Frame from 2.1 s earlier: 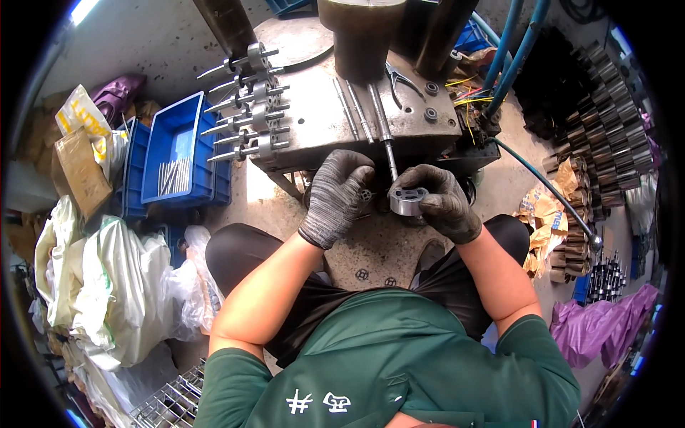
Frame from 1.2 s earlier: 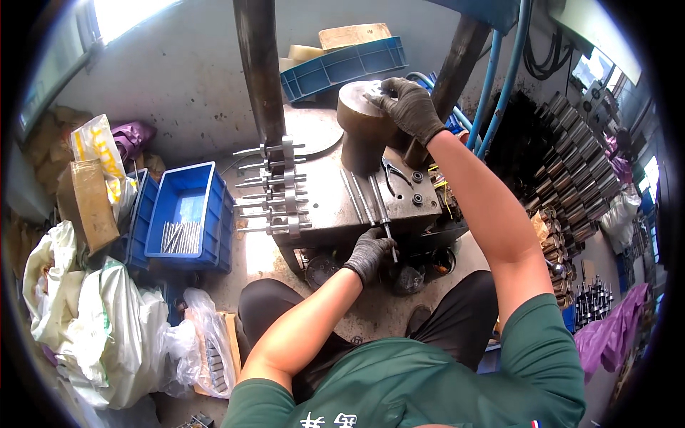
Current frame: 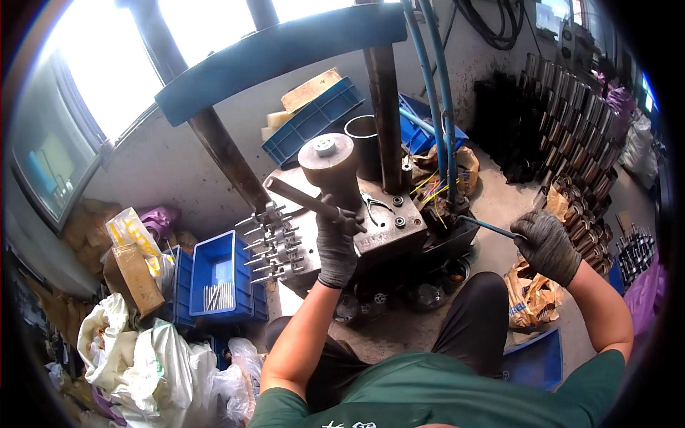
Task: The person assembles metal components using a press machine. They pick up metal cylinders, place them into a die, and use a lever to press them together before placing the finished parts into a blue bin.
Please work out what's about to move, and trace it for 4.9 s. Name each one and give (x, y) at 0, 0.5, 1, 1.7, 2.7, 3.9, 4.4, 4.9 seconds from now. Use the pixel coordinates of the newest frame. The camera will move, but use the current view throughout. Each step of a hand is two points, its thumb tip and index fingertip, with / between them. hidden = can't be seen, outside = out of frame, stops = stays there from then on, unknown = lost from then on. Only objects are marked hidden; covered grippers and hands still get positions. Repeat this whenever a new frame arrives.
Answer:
steel shaft: (356, 226) (310, 136) (316, 141) (318, 142) hidden hidden hidden hidden
dark metal pressing sleeve: (300, 197) (255, 116) (293, 89) (296, 88) (296, 96) (300, 92) (301, 97) (305, 102)
blue press lever with ball knob: (492, 228) (497, 189) (493, 197) (491, 247) (490, 219) (490, 240) (490, 247) (491, 241)
left hand: (350, 217)/(332, 197) (296, 128)/(286, 118) (312, 124)/(308, 115) (314, 128)/(313, 116) (318, 128)/(317, 125) (323, 128)/(325, 128) (315, 122)/(316, 123) (320, 124)/(323, 127)
right hand: (518, 245)/(514, 232) (479, 136)/(493, 104) (493, 155)/(495, 149) (505, 298)/(514, 295) (515, 211)/(512, 201) (512, 286)/(511, 276) (507, 300)/(517, 297) (514, 288)/(511, 278)

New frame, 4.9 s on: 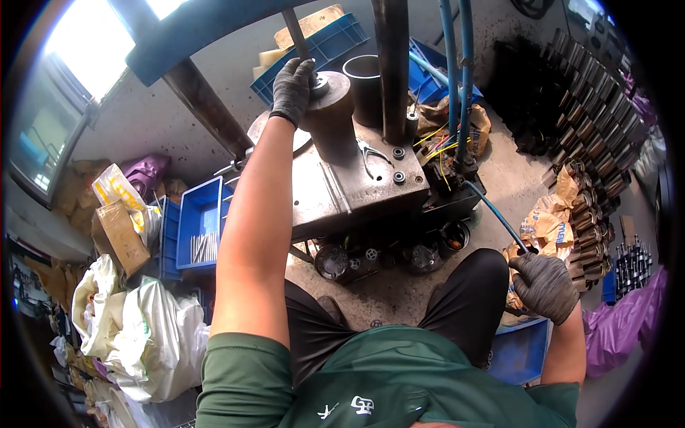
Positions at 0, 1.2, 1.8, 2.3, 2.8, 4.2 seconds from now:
perforated metal rotor: (319, 86) (318, 86) (359, 182) (383, 246) (375, 265) hidden
dark metal pressing sleeve: (296, 35) (295, 32) (329, 63) (359, 191) (358, 182) (358, 182)
blue press lever with ball knob: (500, 217) (505, 150) (501, 151) (504, 194) (519, 207) (519, 207)
left hand: (312, 60)/(316, 64) (311, 59)/(313, 56) (335, 97)/(331, 89) (371, 208)/(382, 221) (379, 235)/(384, 244) (345, 203)/(345, 195)
right hand: (517, 278)/(516, 265) (520, 70)/(518, 62) (508, 73)/(519, 78) (538, 196)/(542, 185) (417, 207)/(417, 199) (400, 269)/(395, 259)

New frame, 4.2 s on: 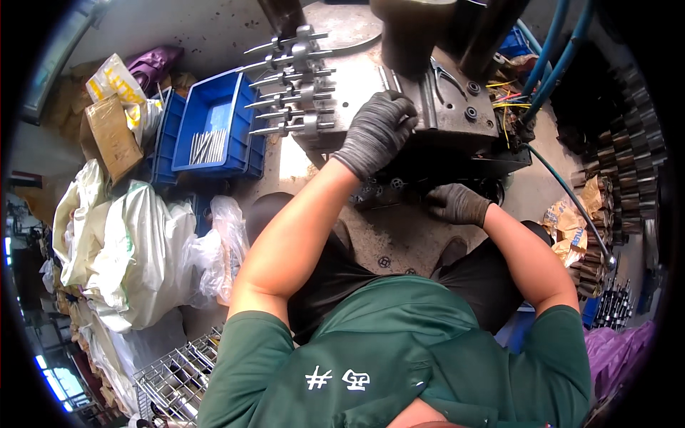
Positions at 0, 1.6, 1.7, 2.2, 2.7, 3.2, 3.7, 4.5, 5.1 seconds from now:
steel shaft: (384, 79) (384, 79) (384, 79) (384, 79) (384, 79) (384, 79) (384, 79) (433, 151) (454, 175)
small ball bearing: (471, 112) (471, 112) (471, 112) (471, 112) (471, 112) hidden hidden (459, 133) (465, 134)
left hand: (409, 121)/(412, 112) (250, 225)/(248, 230) (250, 222)/(245, 225) (239, 217)/(230, 213) (237, 214)/(226, 205) (240, 215)/(231, 206) (377, 133)/(383, 113) (403, 121)/(404, 119) (453, 197)/(449, 187)
right hand: (434, 212)/(430, 199) (433, 220)/(436, 210) (434, 220)/(436, 208) (432, 216)/(434, 208) (431, 208)/(431, 201) (477, 140)/(471, 112) (468, 132)/(463, 121) (459, 137)/(451, 131) (475, 136)/(465, 121)

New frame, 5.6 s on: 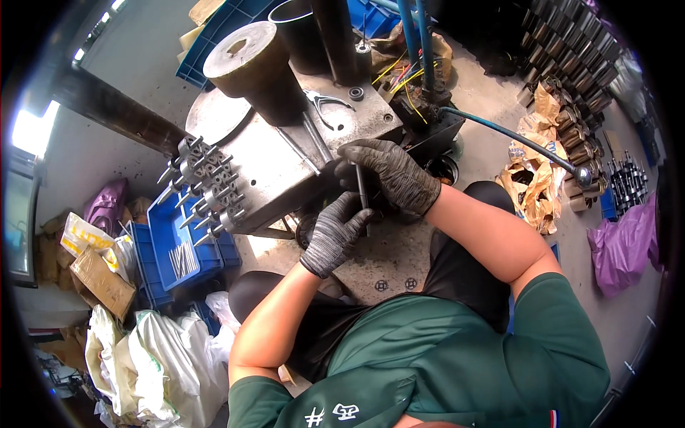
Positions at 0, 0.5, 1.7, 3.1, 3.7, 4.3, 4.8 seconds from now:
steel shaft: (362, 195) hidden hidden hidden hidden (411, 201) (395, 207)
perforated metal rotor: hidden hidden hidden (582, 263) (379, 229) (421, 139) (374, 164)
cluster of three metal rotors: hidden hidden hidden (560, 255) (350, 260) (347, 236) (316, 206)
left hand: (372, 212)/(370, 199) (351, 200)/(349, 190) (327, 251)/(326, 242) (413, 252)/(421, 219) (370, 256)/(383, 224) (349, 236)/(355, 219) (316, 206)/(320, 196)
right hand: (353, 148)/(339, 153) (357, 176)/(348, 167) (494, 292)/(493, 291) (580, 280)/(573, 245) (378, 239)/(373, 213) (435, 124)/(408, 132) (395, 149)/(371, 150)

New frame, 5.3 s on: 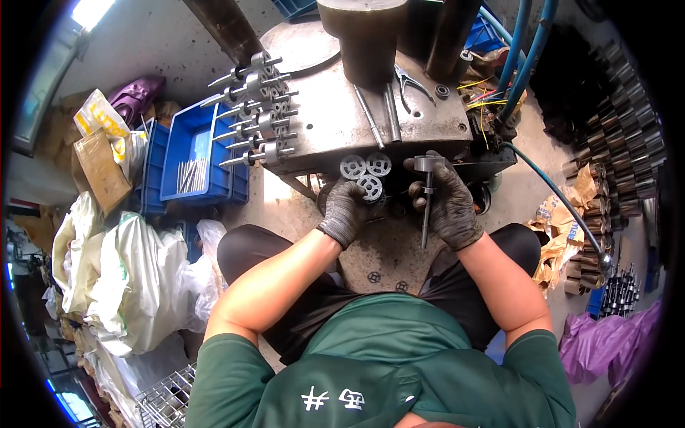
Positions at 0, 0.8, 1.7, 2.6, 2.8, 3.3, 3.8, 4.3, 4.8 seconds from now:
dark metal pressing sleeve: (392, 113) (392, 113) (393, 113) (365, 80) (254, 2) outside outside stops
blue press lever with ball knob: (561, 196) (561, 196) (561, 196) (548, 183) (555, 177) (557, 132) (553, 157) (529, 202) (532, 202)
steel shaft: (427, 212) (420, 191) (418, 169) (405, 129) (361, 35) outside stops
small ball bearing: (429, 190) (418, 197) (411, 145) hidden hidden hidden hidden hidden hidden
perforated metal rotor: (425, 164) (429, 150) outside outside stops
left hand: (360, 190)/(371, 172) (418, 220)/(424, 214) (424, 168)/(426, 169) (404, 133)/(390, 93) (340, 18)/outside outside outside outside outside
right hand: (441, 164)/(427, 154) (437, 153)/(439, 140) outside (579, 240)/(579, 219) (597, 197)/(603, 178) (586, 70)/(596, 63) (597, 145)/(600, 137) (531, 278)/(538, 277) (536, 278)/(539, 269)

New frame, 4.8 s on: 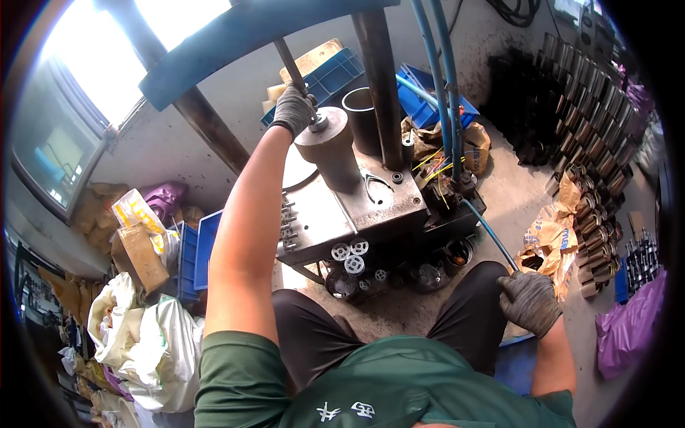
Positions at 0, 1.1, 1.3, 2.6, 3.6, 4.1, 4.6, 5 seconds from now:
dark metal pressing sleeve: (290, 65) (292, 63) (292, 61) (296, 72) (299, 73) (296, 73) (324, 134) (369, 203)
blue press lever with ball knob: (492, 235) (494, 175) (490, 211) (491, 232) (488, 224) (488, 167) (494, 164) (493, 174)
perforated metal rotor: (318, 123) (318, 123) (318, 123) (318, 123) (318, 123) (322, 121) (363, 203) (388, 257)
left hand: (312, 97)/(306, 89) (317, 99)/(321, 100) (316, 99)/(319, 100) (310, 96)/(314, 97) (313, 98)/(315, 98) (314, 98)/(315, 92) (341, 155)/(340, 142) (377, 223)/(388, 233)
right hand: (505, 294)/(507, 286) (510, 120)/(507, 89) (518, 235)/(514, 213) (510, 293)/(517, 288) (517, 274)/(514, 258) (488, 93)/(490, 63) (483, 94)/(492, 79) (490, 109)/(496, 102)

